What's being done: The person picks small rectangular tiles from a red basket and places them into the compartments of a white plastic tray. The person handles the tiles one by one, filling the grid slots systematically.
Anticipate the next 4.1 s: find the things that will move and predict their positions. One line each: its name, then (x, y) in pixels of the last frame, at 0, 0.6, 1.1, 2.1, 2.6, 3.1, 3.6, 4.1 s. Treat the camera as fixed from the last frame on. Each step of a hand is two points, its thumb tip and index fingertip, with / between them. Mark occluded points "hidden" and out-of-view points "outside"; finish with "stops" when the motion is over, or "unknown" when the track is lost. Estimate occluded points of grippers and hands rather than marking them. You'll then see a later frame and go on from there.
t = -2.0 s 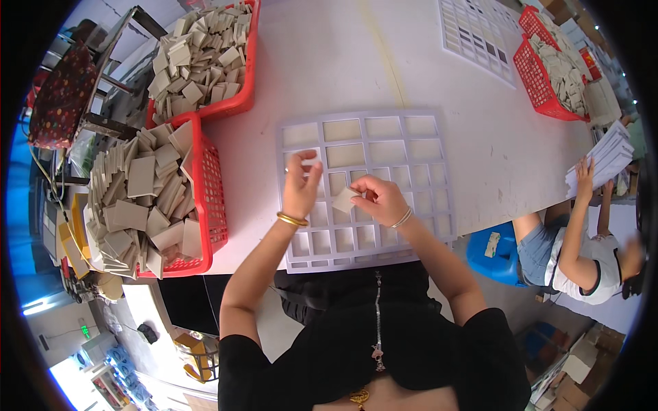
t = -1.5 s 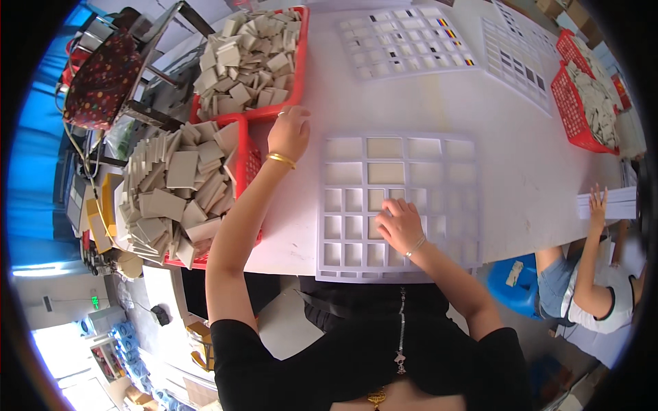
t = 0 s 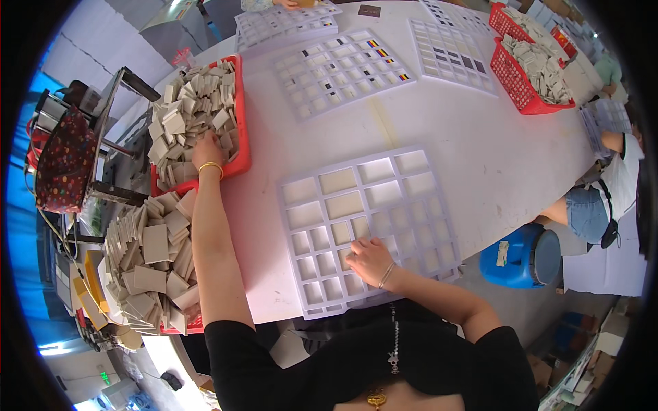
white plastic compartment tray: (368, 228) (368, 228) (368, 228) (368, 228) (368, 228) (366, 233) (386, 219) (550, 170)
small beige tile: hidden (195, 136) (349, 215) (365, 248) (367, 251) (367, 250) (367, 250) hidden
left hand: (213, 143)/(213, 136) (201, 134)/(198, 131) (346, 222)/(341, 218) (299, 257)/(292, 255) (276, 270)/(273, 269) (296, 266)/(287, 253) (318, 267)/(308, 250) (386, 267)/(386, 262)
right hand: (355, 265)/(356, 264) (354, 264)/(355, 263) (357, 212)/(358, 205) (371, 246)/(371, 238) (373, 245)/(371, 241) (420, 216)/(429, 196) (468, 205)/(474, 199) (540, 172)/(556, 165)

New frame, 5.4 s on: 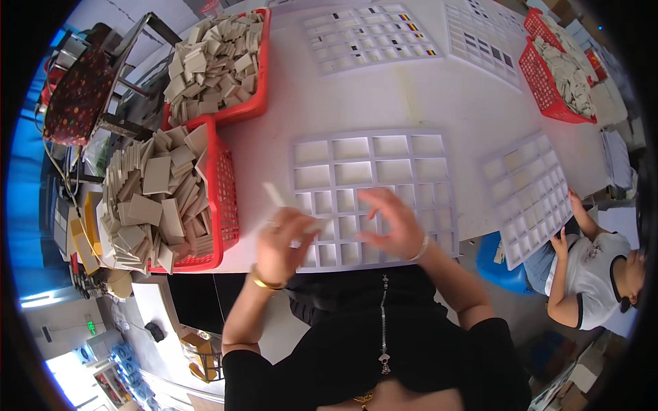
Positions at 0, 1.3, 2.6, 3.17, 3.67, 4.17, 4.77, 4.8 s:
large beige tile: (278, 197) (348, 150) stops
large beige tile: hidden (292, 192) (350, 174) stops
small beige tile: hidden hidden hidden hidden hidden hidden (314, 103) (328, 117)
left hand: (312, 233)/(310, 222) (294, 194)/(288, 189) (298, 168)/(294, 159) (232, 96)/(238, 86) (230, 99)/(228, 99) (219, 78)/(211, 81) (298, 97)/(298, 103) (317, 113)/(317, 119)
right hand: (361, 227)/(360, 199) (361, 149)/(360, 142) (366, 172)/(364, 163) (370, 181)/(369, 175) (363, 186)/(359, 178) (363, 190)/(357, 178) (359, 163)/(360, 142) (357, 158)/(361, 133)

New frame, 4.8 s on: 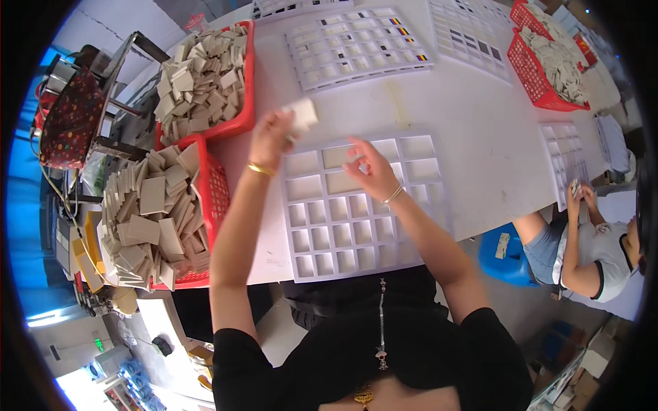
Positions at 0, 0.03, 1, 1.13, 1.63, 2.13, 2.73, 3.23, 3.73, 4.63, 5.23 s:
small beige tile: (302, 113) (317, 127) (341, 193) (344, 189) (340, 209) stops
small beige tile: hidden hidden (291, 207) (295, 212) (300, 220) (337, 210) (360, 206) stops
left hand: (285, 109)/(286, 114) (305, 124)/(306, 130) (281, 212)/(285, 219) (284, 217)/(286, 224) (291, 224)/(292, 229) (323, 218)/(319, 218) (334, 231)/(336, 220) (341, 233)/(344, 228) (233, 231)/(232, 226) (319, 228)/(306, 213) (293, 235)/(284, 227)
right hand: (351, 171)/(350, 149) (348, 166)/(351, 141) (347, 197)/(343, 180) (345, 201)/(342, 188) (341, 207)/(340, 199) (342, 209)/(343, 198) (365, 203)/(363, 197) (357, 222)/(356, 217) (351, 248)/(349, 245) (368, 228)/(369, 222) (365, 229)/(367, 226)

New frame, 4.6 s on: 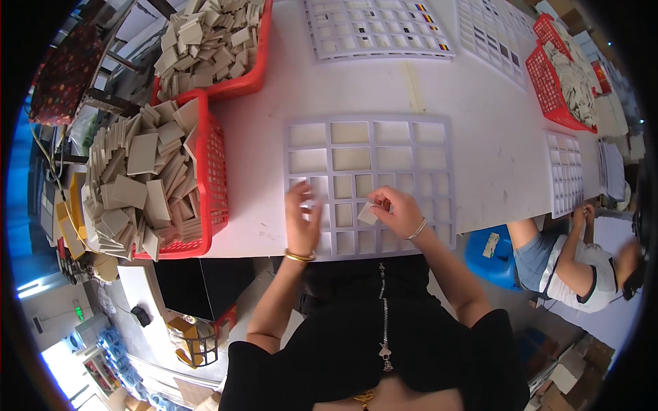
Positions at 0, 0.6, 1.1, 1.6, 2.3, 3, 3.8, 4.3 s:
white plastic compartment tray: (368, 186) (368, 186) (370, 185) (380, 185) (515, 168) (568, 185) stops
stack of white trays with colored stripes: (377, 25) (377, 25) (377, 25) (377, 25) (377, 25) (385, 35) (383, 116) (366, 184)
left hand: (320, 203)/(309, 186) (289, 208)/(281, 199) (287, 207)/(281, 198) (302, 208)/(293, 194) (341, 120)/(321, 100) (318, 88)/(300, 64) (293, 187)/(283, 167) (277, 249)/(273, 234)
right hand: (372, 209)/(373, 202) (367, 209)/(369, 207) (375, 218)/(373, 208) (451, 186)/(463, 182) (504, 147)/(520, 138) (451, 84)/(463, 74) (462, 179)/(468, 172) (460, 234)/(460, 224)

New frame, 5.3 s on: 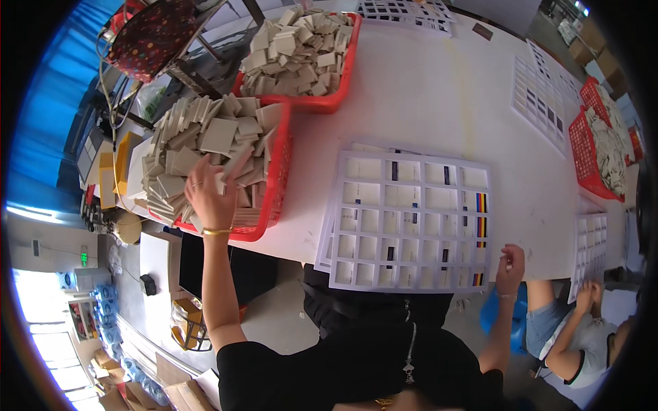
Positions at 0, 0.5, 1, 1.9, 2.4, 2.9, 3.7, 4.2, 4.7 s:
large beige tile: (236, 162) (386, 228) (449, 182) (401, 170) stops
large beige tile: hidden hidden (390, 193) (387, 197) (392, 187) (401, 194) stops
large beige tile: hidden hidden hidden hidden hidden (319, 212) (223, 254) hidden hidden
left hand: (223, 175)/(218, 165) (368, 227)/(364, 219) (376, 188)/(374, 182) (371, 194)/(373, 188) (376, 187)/(375, 180) (307, 223)/(307, 219) (203, 270)/(194, 274) (182, 275)/(171, 279) (215, 216)/(205, 213)
right hand: (505, 256)/(505, 250) (410, 233)/(408, 210) (462, 187)/(466, 178) (415, 167)/(413, 162) (415, 177)/(413, 164) (415, 192)/(418, 184) (423, 192)/(422, 184) (426, 208)/(419, 203) (413, 203)/(407, 197)

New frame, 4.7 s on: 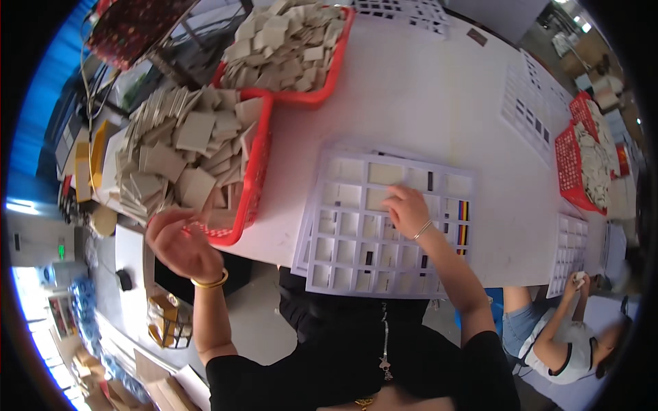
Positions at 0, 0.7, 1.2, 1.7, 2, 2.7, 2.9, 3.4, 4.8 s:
small beige tile: hidden hidden hidden hidden hidden (388, 195) (388, 200) (375, 226) hidden
small beige tile: hidden hidden hidden hidden hidden hidden (363, 183) (350, 212) (352, 210)
bunch of small beige tiles: hidden hidden hidden (294, 52) (285, 45) (367, 200) (351, 203) (306, 207) (325, 212)
left hand: (190, 223)/(180, 220) (315, 85)/(303, 68) (300, 88)/(293, 67) (296, 63)/(293, 56) (284, 46)/(276, 44) (375, 197)/(377, 191) (360, 198)/(364, 192) (303, 215)/(307, 206) (322, 225)/(327, 218)
right hand: (395, 208)/(389, 202) (381, 216)/(382, 203) (380, 213)/(380, 201) (383, 212)/(380, 201) (385, 209)/(380, 200) (393, 202)/(400, 186) (390, 206)/(399, 196) (381, 223)/(379, 218) (357, 218)/(361, 206)

